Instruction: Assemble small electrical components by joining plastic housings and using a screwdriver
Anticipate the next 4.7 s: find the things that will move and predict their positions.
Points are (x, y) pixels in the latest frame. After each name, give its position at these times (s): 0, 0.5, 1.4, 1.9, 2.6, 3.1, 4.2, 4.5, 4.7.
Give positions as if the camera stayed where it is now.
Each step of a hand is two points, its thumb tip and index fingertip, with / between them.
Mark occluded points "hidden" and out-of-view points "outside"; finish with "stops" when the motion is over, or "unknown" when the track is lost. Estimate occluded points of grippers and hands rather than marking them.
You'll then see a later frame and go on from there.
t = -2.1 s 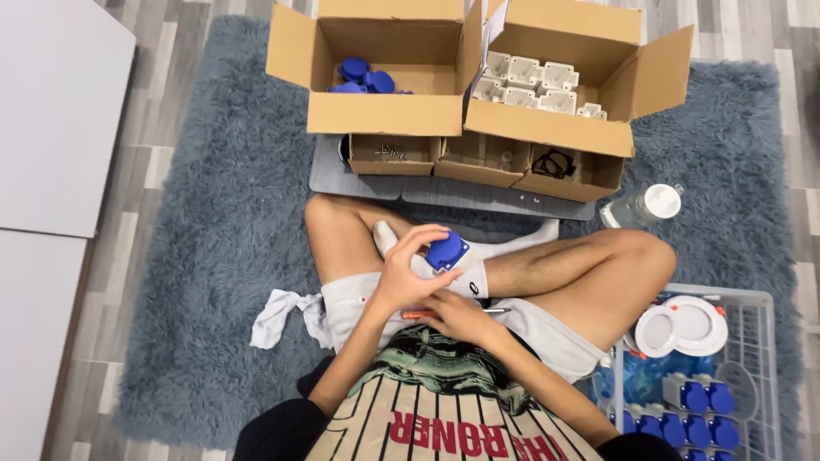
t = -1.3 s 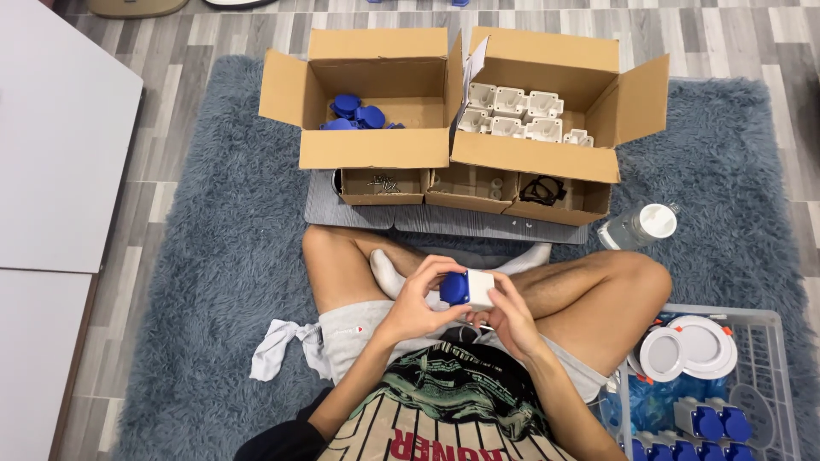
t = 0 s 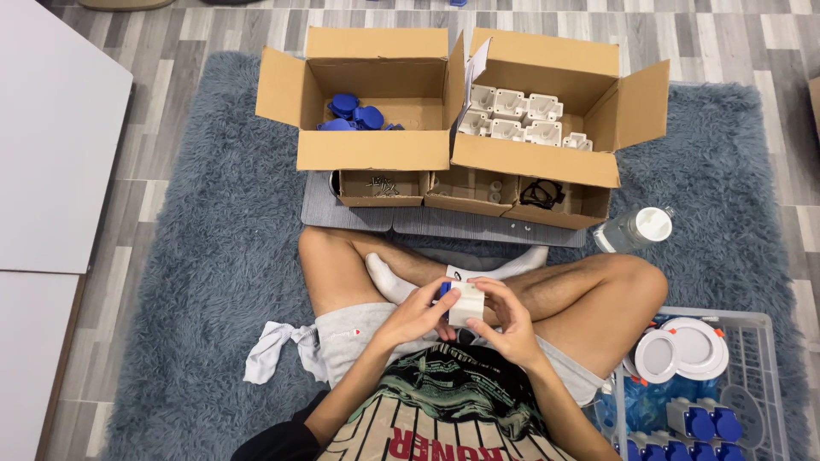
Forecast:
left hand: (456, 292)/(464, 287) (468, 320)/(467, 275) (459, 300)/(459, 277) (467, 323)/(465, 283) (461, 319)/(459, 272) (458, 319)/(457, 278) (459, 315)/(459, 282) (464, 328)/(463, 282) (460, 315)/(458, 275)
right hand: (465, 322)/(475, 283) (489, 298)/(478, 272) (466, 319)/(479, 286) (493, 299)/(479, 274) (468, 320)/(483, 272) (464, 329)/(477, 277) (474, 324)/(479, 281) (481, 310)/(472, 288) (471, 320)/(469, 292)

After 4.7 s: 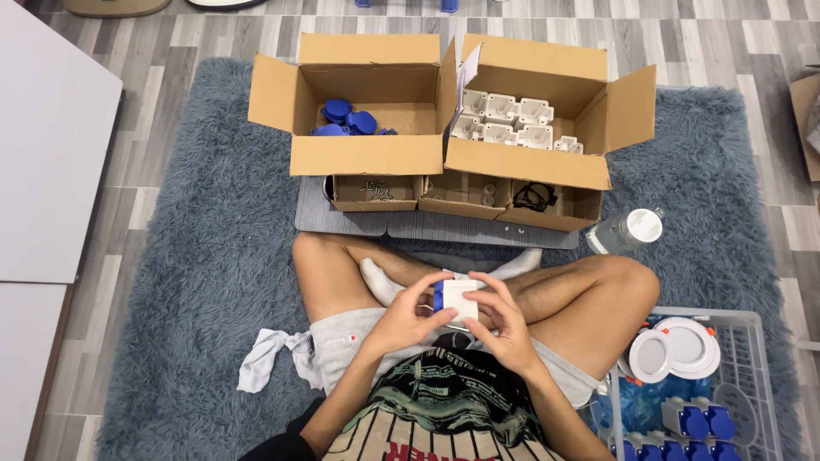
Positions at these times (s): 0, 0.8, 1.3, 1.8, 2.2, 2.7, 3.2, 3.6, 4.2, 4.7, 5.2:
left hand: (453, 316)/(451, 276) (455, 318)/(452, 280) (455, 319)/(453, 280) (455, 332)/(455, 280) (456, 323)/(456, 284) (450, 313)/(452, 280) (453, 320)/(454, 283) (454, 330)/(453, 283) (450, 328)/(452, 287) (446, 321)/(451, 283) (455, 335)/(459, 295)
right hand: (465, 320)/(462, 293) (471, 309)/(472, 268) (462, 322)/(466, 275) (460, 324)/(466, 282) (458, 327)/(467, 278) (461, 327)/(471, 280) (455, 332)/(468, 282) (465, 326)/(468, 285) (467, 313)/(470, 276) (462, 332)/(472, 285) (477, 314)/(471, 284)

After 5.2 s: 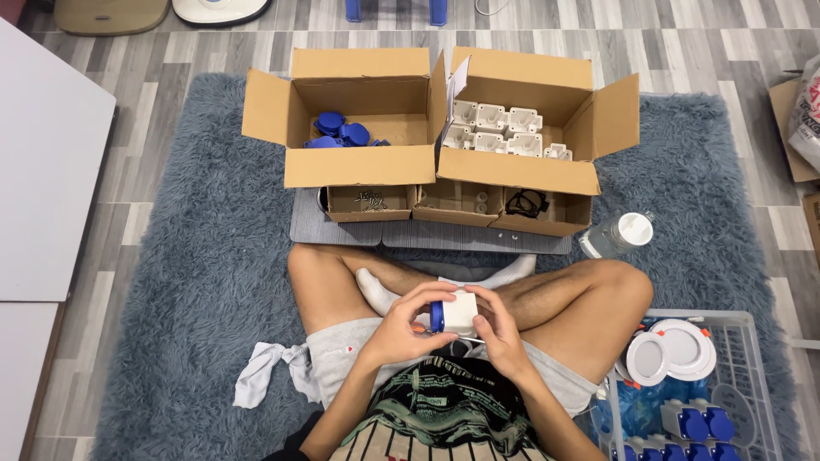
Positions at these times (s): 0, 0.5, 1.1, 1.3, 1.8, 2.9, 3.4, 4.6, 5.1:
white socket box with blue lid: (454, 312) (451, 312) (440, 306) (451, 305) (504, 323) (668, 421) (655, 426) (624, 352) (624, 352)
left hand: (452, 340)/(454, 299) (447, 338)/(448, 292) (448, 327)/(439, 285) (453, 324)/(450, 284) (488, 341)/(481, 283) (453, 313)/(449, 294) stops
right hand: (473, 319)/(467, 289) (462, 327)/(467, 284) (456, 325)/(462, 287) (460, 320)/(462, 288) (524, 319)/(517, 304) (656, 423)/(666, 400) (644, 429)/(655, 407) (335, 157)/(338, 132) (348, 150)/(346, 146)

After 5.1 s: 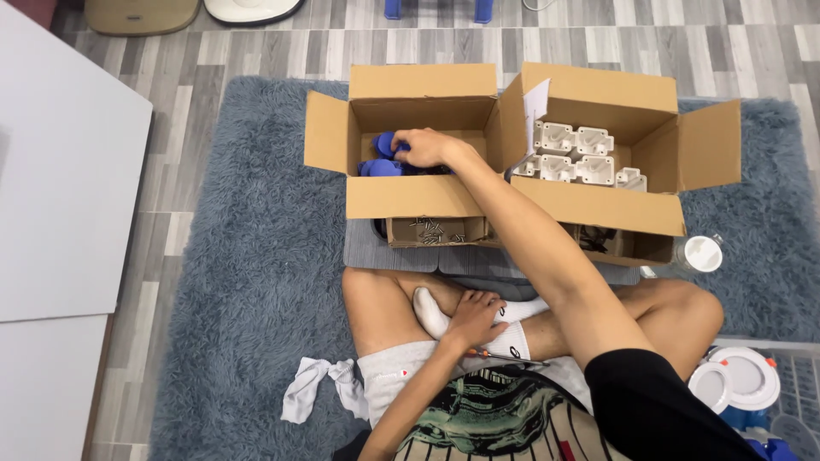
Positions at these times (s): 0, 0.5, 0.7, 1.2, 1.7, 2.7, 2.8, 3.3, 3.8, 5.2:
blue socket cover with black terminal core: (405, 152) (438, 162) (510, 238) (512, 288) (506, 287) (505, 282) (506, 282) (515, 284) stops
black rubber gasket: hidden hidden hidden hidden hidden (585, 246) (589, 245) (610, 262) (525, 310) (512, 294)
left hand: (505, 326)/(504, 305) (507, 335)/(503, 313) (500, 338)/(505, 317) (520, 315)/(500, 269) (511, 310)/(501, 279) (505, 302)/(505, 273) (506, 302)/(506, 272) (515, 309)/(511, 287) (513, 312)/(520, 310) (501, 296)/(504, 295)
right hand: (398, 159)/(395, 153) (431, 188)/(424, 144) (513, 273)/(526, 248) (530, 306)/(515, 294) (592, 266)/(580, 251) (599, 249)/(599, 237) (591, 254)/(593, 243) (610, 271)/(610, 259) (536, 313)/(532, 308) (522, 294)/(522, 293)

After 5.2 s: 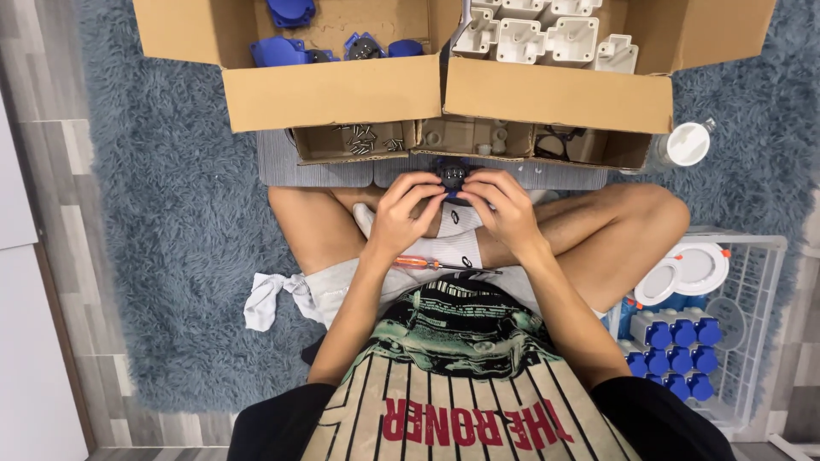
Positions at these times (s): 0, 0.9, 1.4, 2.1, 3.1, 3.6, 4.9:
black rubber gasket: (452, 190) (454, 221) (459, 216) (461, 210) (453, 194) (452, 191) (459, 193)
left hand: (439, 193)/(443, 193) (444, 212)/(453, 201) (449, 218)/(452, 203) (448, 219)/(451, 221) (438, 198)/(442, 202) (441, 192)/(445, 195) (446, 194)/(447, 195)
right hand: (464, 189)/(464, 188) (482, 218)/(467, 207) (476, 218)/(465, 214) (476, 214)/(473, 214) (467, 193)/(465, 191) (470, 190)/(466, 188) (476, 191)/(472, 194)

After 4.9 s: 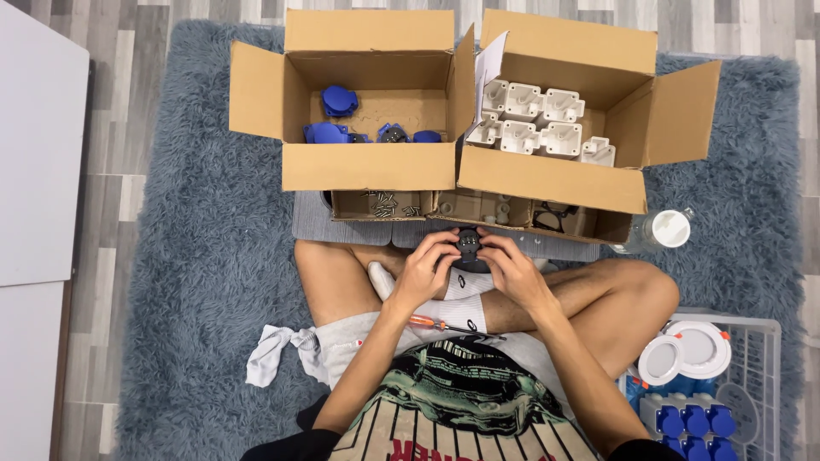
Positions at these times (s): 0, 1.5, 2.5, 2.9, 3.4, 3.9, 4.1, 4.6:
blue socket cover with black terminal core: (469, 246) (470, 254) (477, 261) (477, 257) (476, 264) (469, 268) (461, 271) (440, 266)
black rubber gasket: (469, 254) (470, 258) (477, 264) (477, 261) (475, 268) (468, 272) (460, 273) (440, 269)
left hand: (458, 254)/(459, 254) (462, 272)/(457, 237) (473, 286)/(464, 238) (476, 284)/(461, 232) (475, 290)/(465, 243) (465, 298)/(456, 256) (459, 301)/(444, 259) (443, 295)/(423, 245)
right hand: (484, 254)/(481, 255) (486, 246)/(484, 243) (492, 248)/(493, 244) (492, 245)/(496, 242) (492, 254)/(494, 249) (582, 145)/(588, 136) (609, 117)/(605, 107) (609, 125)/(610, 133)

